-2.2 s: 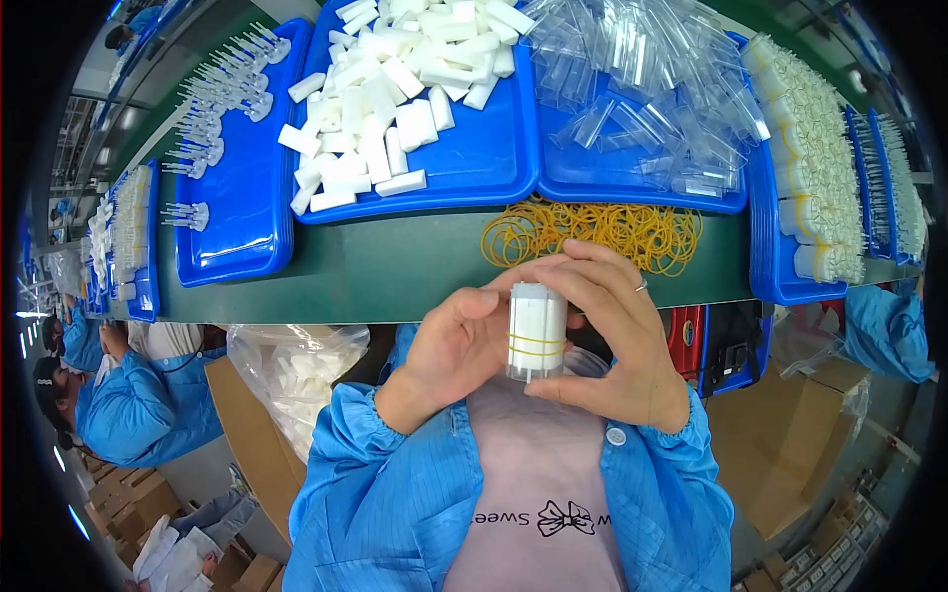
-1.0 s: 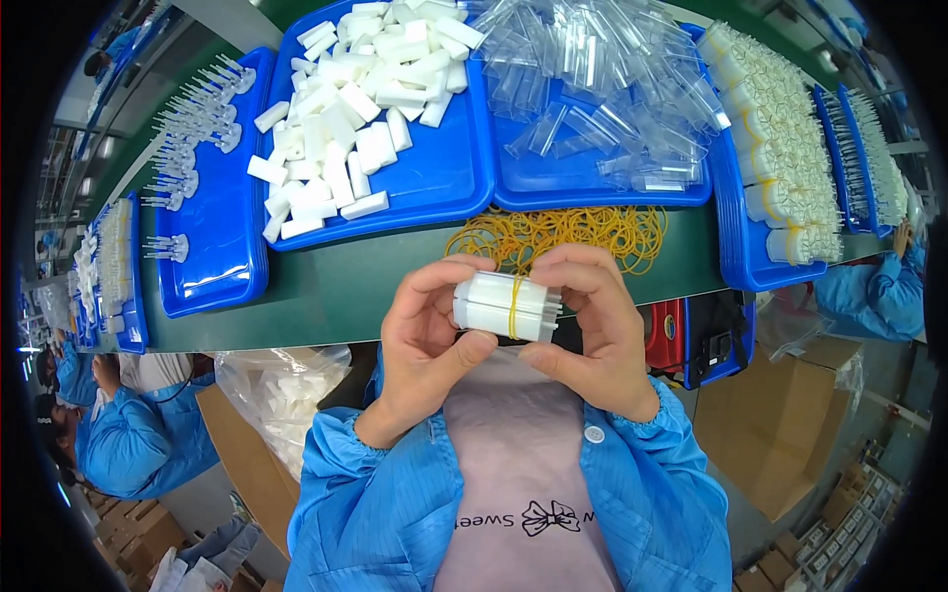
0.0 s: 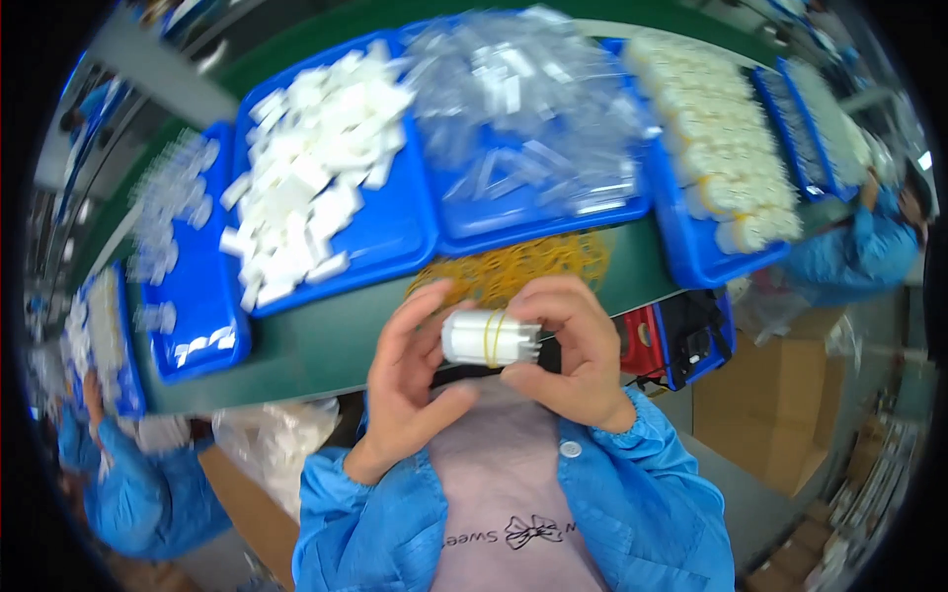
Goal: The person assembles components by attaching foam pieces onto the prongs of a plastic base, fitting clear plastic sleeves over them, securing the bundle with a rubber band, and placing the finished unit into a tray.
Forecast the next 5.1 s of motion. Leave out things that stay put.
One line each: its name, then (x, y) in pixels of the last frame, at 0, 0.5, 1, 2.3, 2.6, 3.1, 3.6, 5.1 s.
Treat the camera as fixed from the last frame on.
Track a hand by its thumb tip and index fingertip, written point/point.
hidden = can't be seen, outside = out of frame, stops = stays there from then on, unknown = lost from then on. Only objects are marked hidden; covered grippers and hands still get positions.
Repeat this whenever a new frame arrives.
rubber-banded white foam bundle: (489, 339) (716, 249) (698, 227) hidden hidden hidden hidden hidden
blue tray of foam bundles: (711, 155) (711, 155) (711, 155) (718, 109) (736, 71) outside outside (183, 63)
left hand: (473, 390)/(440, 304) (366, 343)/(351, 298) (375, 349)/(368, 313) (323, 507)/(337, 504) (317, 447)/(328, 434) (232, 336)/(238, 333) (180, 380)/(181, 373) (155, 337)/(153, 322)
right hand: (502, 376)/(514, 309) (723, 268)/(755, 243) (739, 265)/(728, 291) (786, 172)/(780, 168) (821, 145)/(816, 140) outside outside unknown

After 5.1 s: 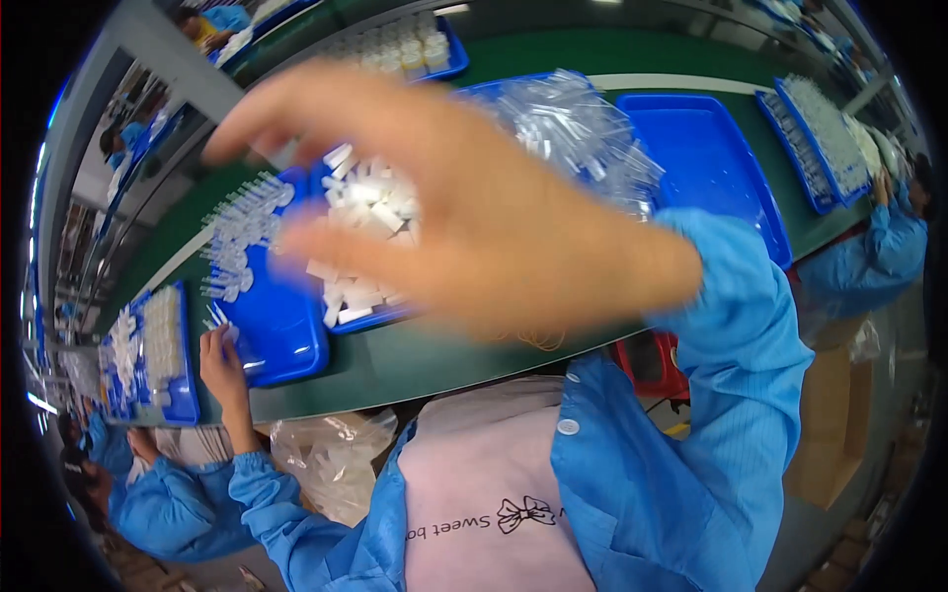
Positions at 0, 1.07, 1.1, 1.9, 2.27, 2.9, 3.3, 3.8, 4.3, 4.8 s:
pronged plastic base: (222, 327) (368, 365) (372, 369) (441, 330) (436, 329) (455, 356) (462, 364) (455, 359) (426, 337) (423, 336)
white foam piece: hidden (427, 205) (427, 211) (454, 223) (447, 247) (494, 289) (500, 294) (469, 343) (435, 312) (437, 310)
left hand: (225, 339)/(225, 326) (376, 379)/(357, 369) (381, 383)/(362, 374) (438, 344)/(425, 334) (435, 345)/(424, 333) (458, 376)/(455, 354) (464, 384)/(465, 365) (460, 376)/(447, 348) (428, 352)/(411, 330) (422, 350)/(409, 327)
right hand: (300, 241)/(256, 156) (406, 186)/(391, 140) (409, 190)/(398, 137) (462, 186)/(468, 144) (460, 220)/(441, 213) (506, 277)/(498, 267) (506, 284)/(502, 271) (483, 331)/(478, 319) (471, 201)/(466, 186) (475, 194)/(473, 193)

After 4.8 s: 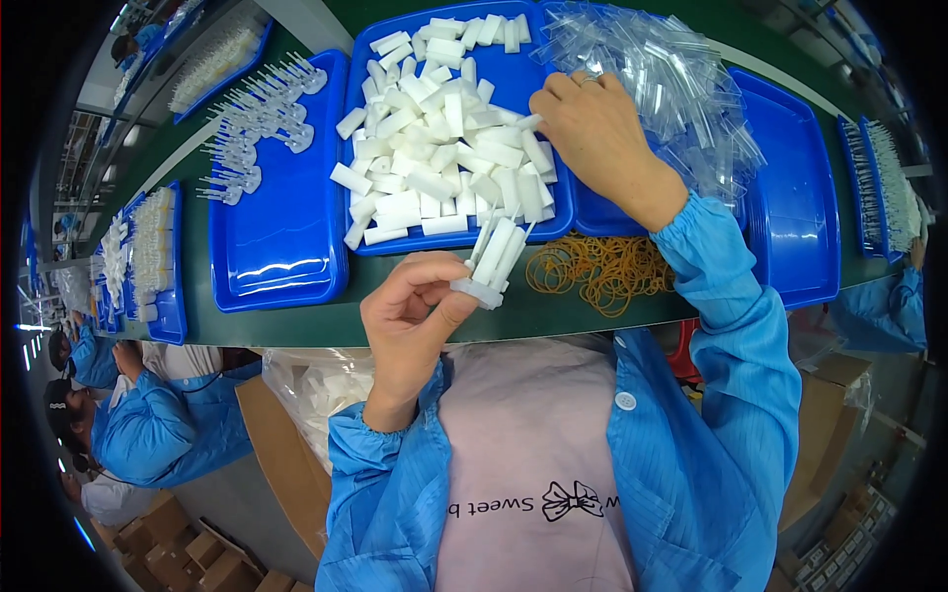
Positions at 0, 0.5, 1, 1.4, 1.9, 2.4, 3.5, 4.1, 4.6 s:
pronged plastic base: (480, 286) (475, 303) (481, 305) (500, 306) (500, 327) (470, 281) stops
white foam piece: (499, 255) (505, 279) (508, 281) (528, 284) hidden hidden hidden hidden hidden
white foam piece: (530, 123) (526, 184) (539, 186) (542, 224) (522, 303) (489, 253) (484, 253) (482, 252) (489, 260)
white foam piece: hidden hidden hidden hidden hidden hidden (510, 115) (496, 142) (493, 182)
left hand: (471, 301)/(461, 270) (464, 307)/(465, 292) (467, 313)/(476, 298) (484, 320)/(497, 300) (488, 336)/(498, 320) (458, 296)/(454, 268) (458, 299)/(456, 284) (458, 297)/(458, 280) (461, 302)/(463, 289)
right hand: (553, 121)/(550, 119) (543, 161)/(524, 167) (545, 158)/(533, 162) (545, 196)/(543, 197) (516, 290)/(516, 276) (527, 132)/(512, 98) (507, 98)/(483, 94) (495, 112)/(482, 104) (493, 139)/(482, 140)

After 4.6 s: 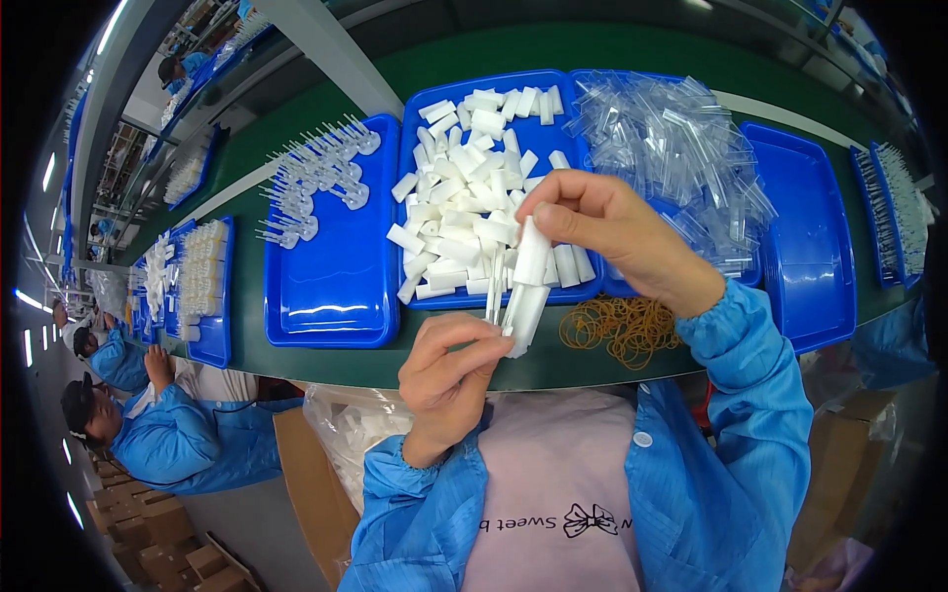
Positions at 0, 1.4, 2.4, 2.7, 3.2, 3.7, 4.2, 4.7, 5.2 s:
pronged plastic base: (507, 337) (484, 317) (525, 335) (525, 343) (513, 325) (514, 333) (528, 342) stops
white foam piece: (533, 252) (499, 290) (552, 311) (558, 319) hidden hidden hidden hidden hidden
white foam piece: hidden hidden (550, 258) (545, 295) (521, 294) (526, 305) (548, 316) (556, 327) hidden
white foam piece: hidden hidden hidden hidden (530, 216) (534, 185) (546, 239) (531, 317) hidden
left hand: (503, 351)/(505, 340) (470, 327)/(459, 305) (512, 355)/(533, 333) (516, 364)/(537, 348) (501, 332)/(496, 313) (498, 341)/(493, 320) (514, 351)/(516, 335) (517, 381)/(540, 358) (535, 378)/(505, 303)
right hand: (534, 216)/(524, 215) (575, 215)/(567, 188) (548, 226)/(540, 229) (542, 266)/(544, 262) (535, 215)/(535, 201) (548, 174)/(539, 172) (552, 212)/(540, 219) (530, 302)/(553, 298) (535, 338)/(547, 322)

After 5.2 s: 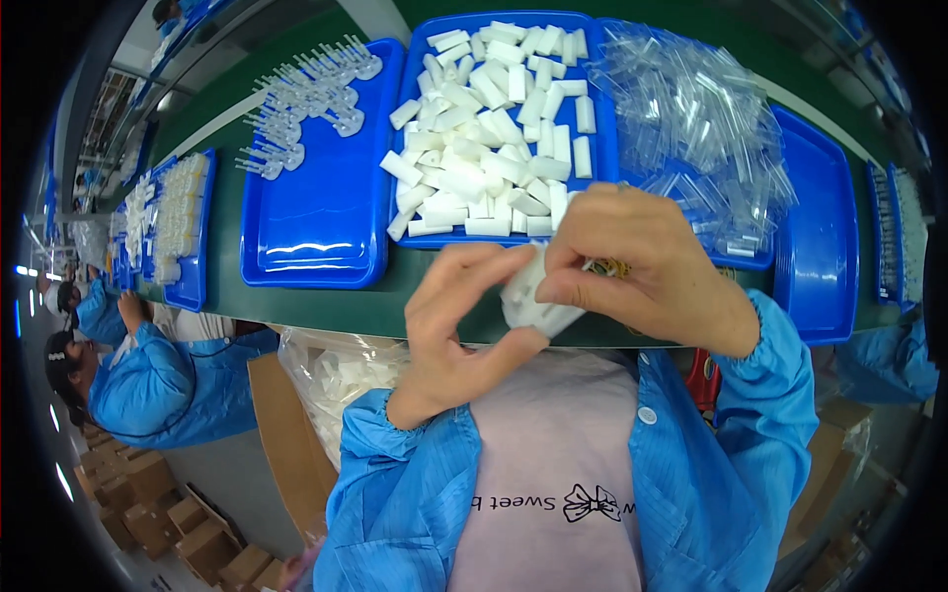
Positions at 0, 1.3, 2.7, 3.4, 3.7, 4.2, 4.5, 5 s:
pronged plastic base: (533, 300) (582, 419) (582, 370) (533, 277) (548, 279) (540, 284) (539, 292) (542, 303)
clear plastic sleeve: hidden hidden hidden (677, 213) (672, 242) (674, 274) (679, 277) (636, 301)
left hand: (542, 337)/(514, 247) (581, 414)/(611, 384) (573, 394)/(581, 349) (497, 268)/(508, 219) (533, 299)/(535, 226) (544, 317)/(539, 244) (551, 330)/(540, 263) (559, 349)/(548, 280)
right hand: (549, 291)/(564, 274) (623, 438)/(595, 392) (643, 338)/(636, 302) (671, 200)/(685, 182) (667, 239)/(667, 218) (694, 288)/(670, 263) (694, 298)/(677, 268) (660, 301)/(670, 280)

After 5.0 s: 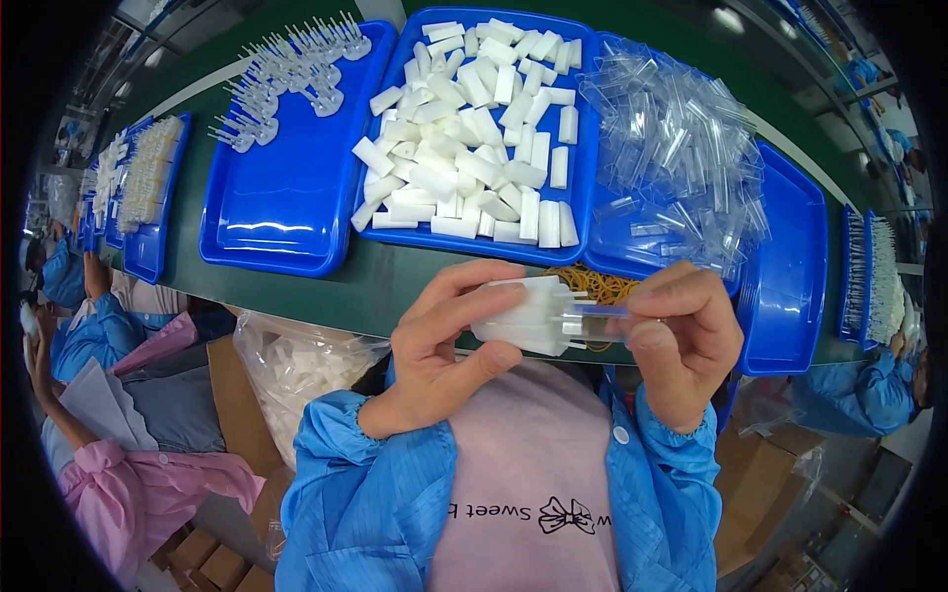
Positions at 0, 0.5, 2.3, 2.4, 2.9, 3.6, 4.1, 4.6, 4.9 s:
pronged plastic base: (507, 314) (490, 309) (516, 280) (516, 280) (539, 295) (566, 325) (559, 312) (525, 285) (532, 286)
clear plastic sleeve: (604, 323) (571, 326) (587, 278) (586, 280) (599, 281) (578, 254) (565, 283) (531, 262) (543, 273)
left hand: (519, 362)/(515, 291) (508, 355)/(501, 295) (530, 299)/(543, 263) (529, 299)/(542, 267) (543, 303)/(536, 226) (551, 301)/(578, 279) (541, 282)/(567, 262) (506, 259)/(529, 229) (510, 274)/(525, 228)
right hand: (629, 326)/(641, 305) (593, 327)/(606, 304) (627, 256)/(614, 262) (628, 261)/(614, 267) (627, 260)/(620, 271) (562, 352)/(595, 225) (551, 344)/(578, 249) (615, 224)/(614, 205) (620, 219)/(624, 202)

